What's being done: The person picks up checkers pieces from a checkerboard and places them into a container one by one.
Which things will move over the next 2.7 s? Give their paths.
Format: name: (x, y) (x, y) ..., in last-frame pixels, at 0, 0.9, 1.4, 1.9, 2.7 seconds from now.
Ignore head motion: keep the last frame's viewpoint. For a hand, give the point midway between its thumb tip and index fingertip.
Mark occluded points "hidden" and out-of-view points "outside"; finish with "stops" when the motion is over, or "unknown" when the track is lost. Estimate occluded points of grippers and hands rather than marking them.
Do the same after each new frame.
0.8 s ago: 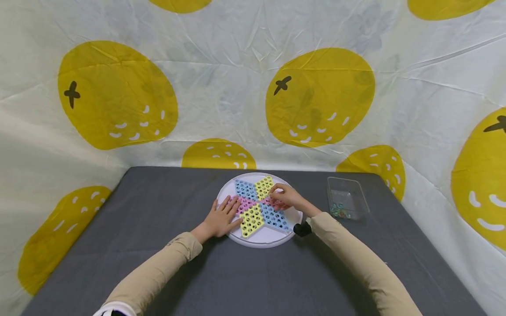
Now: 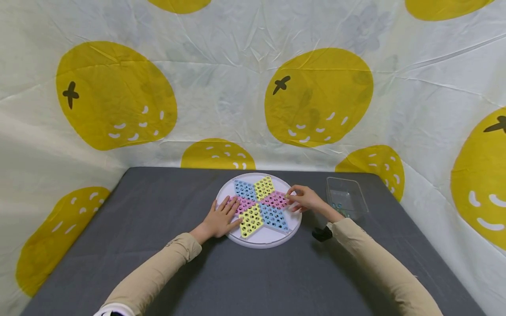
small yellow glass marble: (287, 195) (319, 196) (335, 195) (347, 193) (346, 207)
right hand: (292, 198) (326, 197) (342, 195) (354, 193) unknown

